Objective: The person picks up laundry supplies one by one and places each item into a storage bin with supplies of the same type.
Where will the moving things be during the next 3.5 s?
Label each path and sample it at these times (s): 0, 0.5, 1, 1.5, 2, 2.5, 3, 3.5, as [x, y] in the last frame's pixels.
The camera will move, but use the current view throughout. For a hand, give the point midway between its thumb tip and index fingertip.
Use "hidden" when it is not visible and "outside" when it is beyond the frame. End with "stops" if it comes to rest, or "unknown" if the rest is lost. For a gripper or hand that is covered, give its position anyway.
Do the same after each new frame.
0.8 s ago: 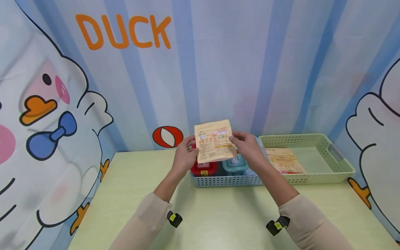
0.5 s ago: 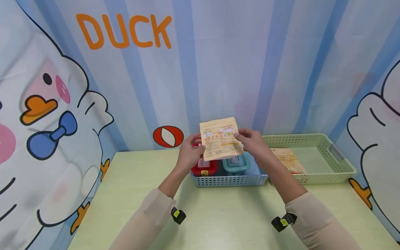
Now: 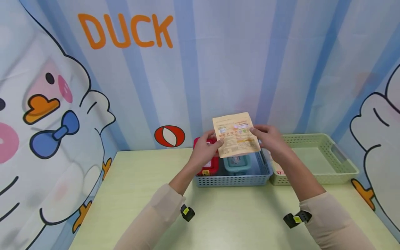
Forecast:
pale yellow laundry product pouch: [236, 135] [248, 135] [260, 136] [272, 138] [281, 143] [285, 150] [287, 157] [289, 158]
left hand: [217, 134] [231, 136] [243, 135] [258, 135] [270, 142] [276, 149] [276, 152] [276, 154]
right hand: [247, 128] [260, 126] [271, 126] [281, 127] [290, 135] [294, 142] [295, 151] [295, 151]

